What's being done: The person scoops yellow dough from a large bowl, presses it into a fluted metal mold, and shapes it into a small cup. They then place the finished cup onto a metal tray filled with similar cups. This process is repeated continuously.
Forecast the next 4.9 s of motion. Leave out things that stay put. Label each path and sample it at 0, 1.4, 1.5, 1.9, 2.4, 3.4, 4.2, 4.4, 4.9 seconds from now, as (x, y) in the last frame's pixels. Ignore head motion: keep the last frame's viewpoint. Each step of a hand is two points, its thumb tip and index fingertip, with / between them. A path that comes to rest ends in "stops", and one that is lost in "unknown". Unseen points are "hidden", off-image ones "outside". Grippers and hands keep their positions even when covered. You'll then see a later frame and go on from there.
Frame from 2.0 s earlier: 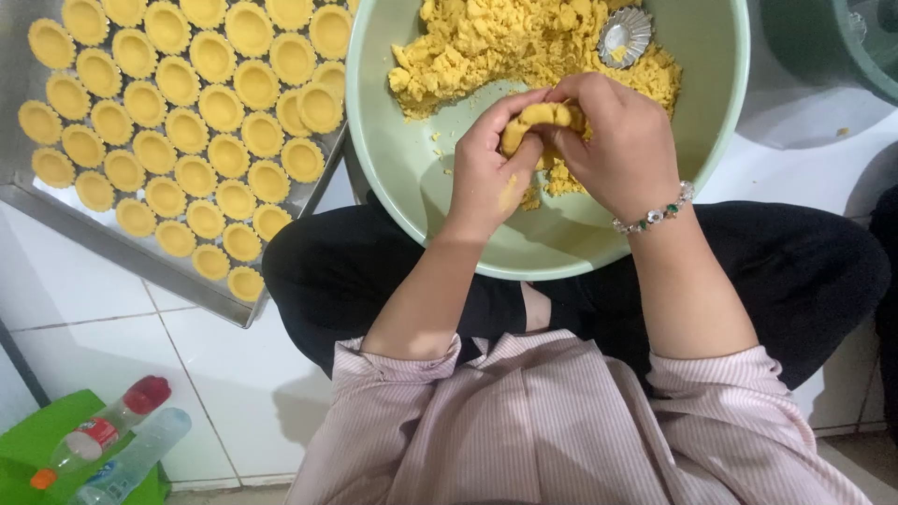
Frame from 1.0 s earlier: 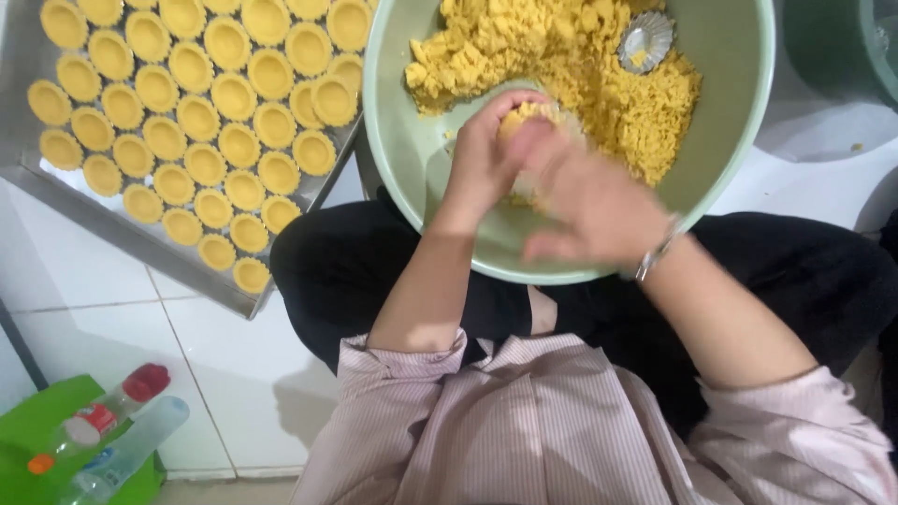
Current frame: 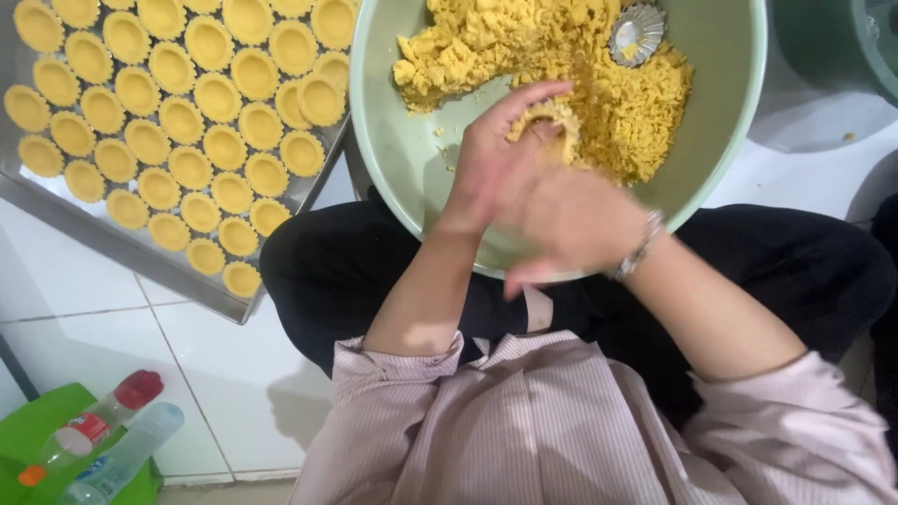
fluted metal mold lined with yellow dough: (544, 132) (535, 127) (540, 132) (533, 120) (527, 116) (513, 107) (550, 113) (552, 117) (549, 134)
left hand: (557, 129)/(568, 87) (551, 122)/(555, 97) (556, 135)/(558, 100) (548, 120)/(548, 79) (541, 103)/(541, 65) (524, 105)/(515, 74) (547, 120)/(542, 84) (542, 127)/(546, 80) (534, 140)/(559, 73)
right hand: (501, 285)/(503, 217) (517, 212)/(546, 146) (493, 262)/(459, 219) (501, 252)/(501, 134) (513, 279)/(480, 193) (487, 234)/(496, 137) (548, 99)/(553, 81) (548, 109)/(554, 84) (546, 117)/(558, 101)

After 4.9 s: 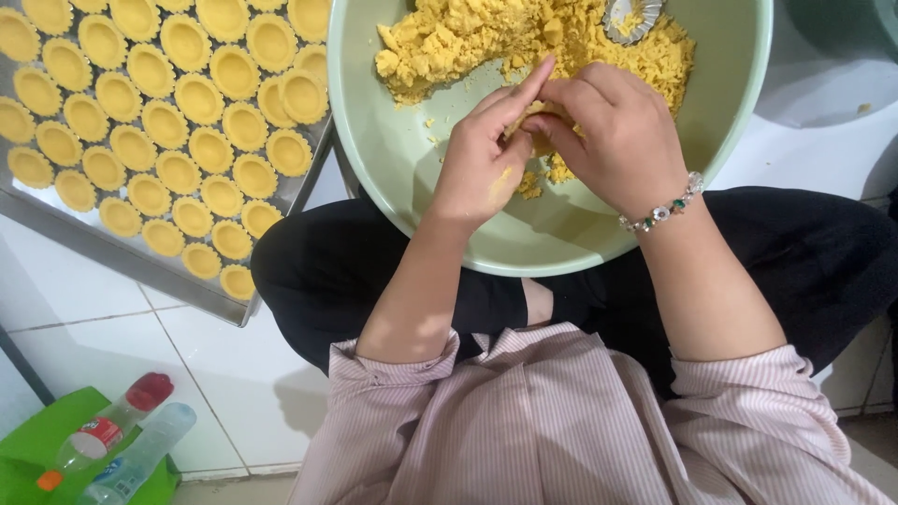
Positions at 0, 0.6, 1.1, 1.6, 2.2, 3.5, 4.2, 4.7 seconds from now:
fluted metal mold lined with yellow dough: (540, 126) (542, 136) (525, 124) (542, 139) (565, 159) (563, 166) (533, 172) (527, 165)
left hand: (525, 133)/(548, 60) (530, 147)/(547, 60) (527, 117)/(538, 90) (517, 101)/(576, 45) (524, 109)/(581, 54) (500, 111)/(581, 64) (462, 107)/(569, 159) (441, 112)/(565, 148)
right hand: (537, 108)/(548, 90) (542, 118)/(554, 101) (517, 197)/(545, 59) (716, 124)/outside (588, 206)/(582, 60) (557, 117)/(543, 75) (516, 147)/(526, 133) (510, 161)/(594, 58)

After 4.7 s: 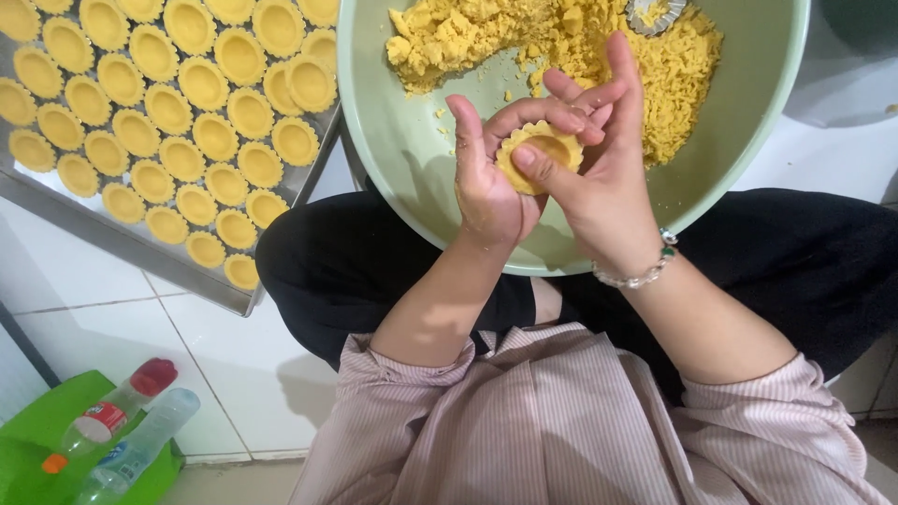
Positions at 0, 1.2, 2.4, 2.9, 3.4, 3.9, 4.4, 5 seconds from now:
fluted metal mold lined with yellow dough: (540, 157) (191, 101) (265, 120) stops
lump of yellow dough: hidden hidden hidden hidden hidden (592, 133) (540, 128) (519, 143)
left hand: (452, 99)/(583, 140) (192, 101)/(186, 72) (471, 43)/(473, 17) (449, 34)/(453, 9) (522, 28)/(517, 100) (533, 116)/(523, 32) (556, 117)/(559, 90) (533, 129)/(573, 100)
right hand: (522, 152)/(616, 44) (565, 42)/outside (507, 105)/(550, 12) (550, 205)/(569, 209) (580, 168)/(497, 111) (545, 114)/(569, 140) (552, 138)/(555, 116) (543, 138)/outside

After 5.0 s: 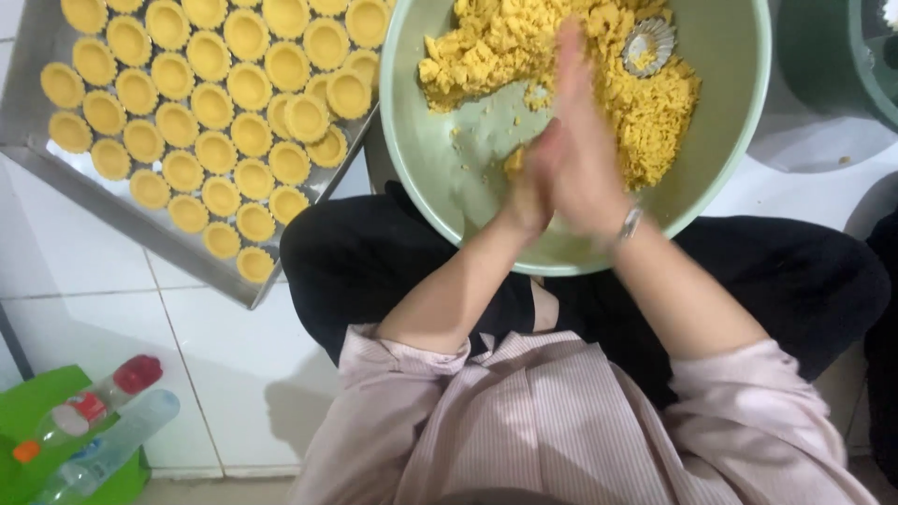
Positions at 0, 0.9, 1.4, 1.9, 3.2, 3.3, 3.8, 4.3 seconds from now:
fluted metal tart mold: (647, 48) (644, 52) (586, 137) (563, 116) (581, 132) (583, 130) (577, 137) (577, 143)
lump of yellow dough: (537, 143) (512, 163) (546, 141) (591, 112) (580, 123) (581, 121) (575, 129) (574, 137)
left hand: (548, 135)/(580, 117) (458, 89)/(481, 65) (586, 137)/(596, 113) (544, 102)/(573, 85) (579, 137)/(558, 114) (570, 129)/(562, 112) (571, 140)/(572, 103) (563, 143)/(579, 105)
right hand: (557, 140)/(577, 23) (695, 56)/(692, 61) (603, 114)/(597, 107) (583, 138)/(605, 89) (588, 123)/(596, 95) (585, 115)/(597, 93) (585, 119)/(595, 103) (582, 129)/(591, 106)

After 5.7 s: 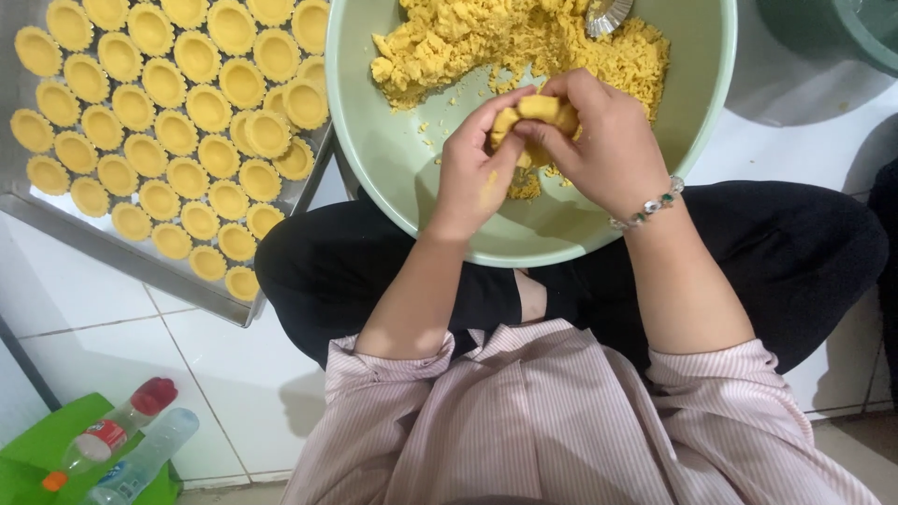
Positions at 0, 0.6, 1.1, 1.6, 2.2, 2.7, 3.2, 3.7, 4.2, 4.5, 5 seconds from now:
fluted metal tart mold: (535, 130) hidden hidden (495, 135) (503, 137) (497, 130) (490, 120) (478, 118) (477, 116) (474, 112) (517, 121)
lump of yellow dough: (535, 122) hidden hidden (495, 135) (503, 137) (497, 130) (490, 120) (478, 118) (477, 116) (474, 112) (517, 121)
left hand: (523, 133)/(533, 92) (483, 126)/(493, 106) (511, 133)/(515, 113) (516, 125)/(511, 101) (520, 127)/(520, 93) (507, 127)/(510, 98) (509, 119)/(493, 91) (490, 112)/(476, 91) (484, 106)/(473, 89) (484, 109)/(476, 84) (511, 125)/(510, 78)
right hand: (525, 126)/(551, 100) (472, 235)/(480, 175) (474, 217)/(476, 159) (492, 188)/(497, 132) (477, 284)/(437, 215) (479, 288)/(437, 206) (475, 229)/(486, 169) (487, 192)/(501, 74) (505, 185)/(532, 66) (474, 244)/(481, 191) (515, 109)/(519, 92)

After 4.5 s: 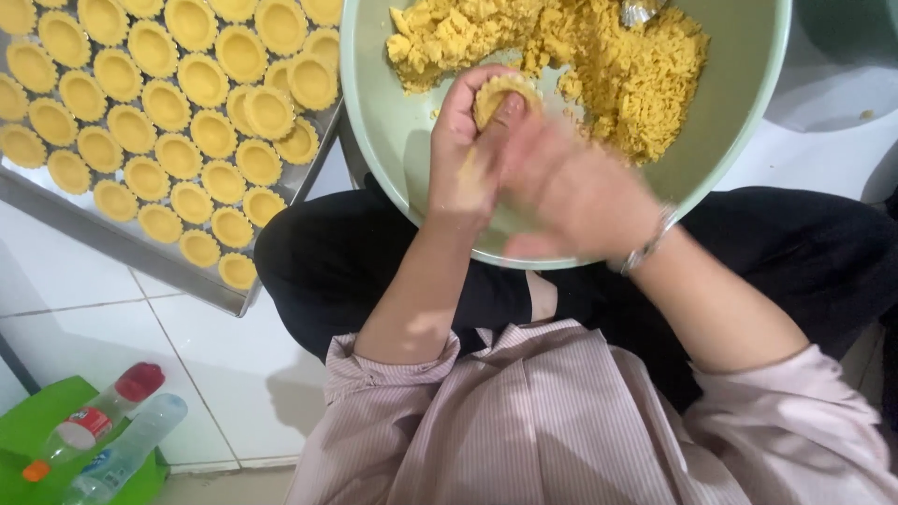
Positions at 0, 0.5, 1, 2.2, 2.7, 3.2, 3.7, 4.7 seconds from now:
fluted metal tart mold: (508, 107) (554, 119) (550, 128) (551, 142) (554, 150) (546, 140) (579, 158) (575, 175)
lump of yellow dough: (508, 107) (554, 119) (550, 128) (551, 142) (554, 150) (546, 140) (579, 158) (575, 175)
left hand: (518, 104)/(513, 77) (545, 123)/(548, 72) (534, 139)/(555, 67) (537, 146)/(562, 74) (539, 161)/(568, 80) (555, 134)/(547, 79) (562, 137)/(576, 55) (537, 155)/(582, 81)
right hand: (505, 254)/(509, 193) (553, 107)/(559, 88) (559, 115)/(557, 96) (557, 125)/(563, 112) (558, 135)/(568, 121) (523, 184)/(558, 87) (581, 186)/(680, 37) (610, 197)/(546, 105)

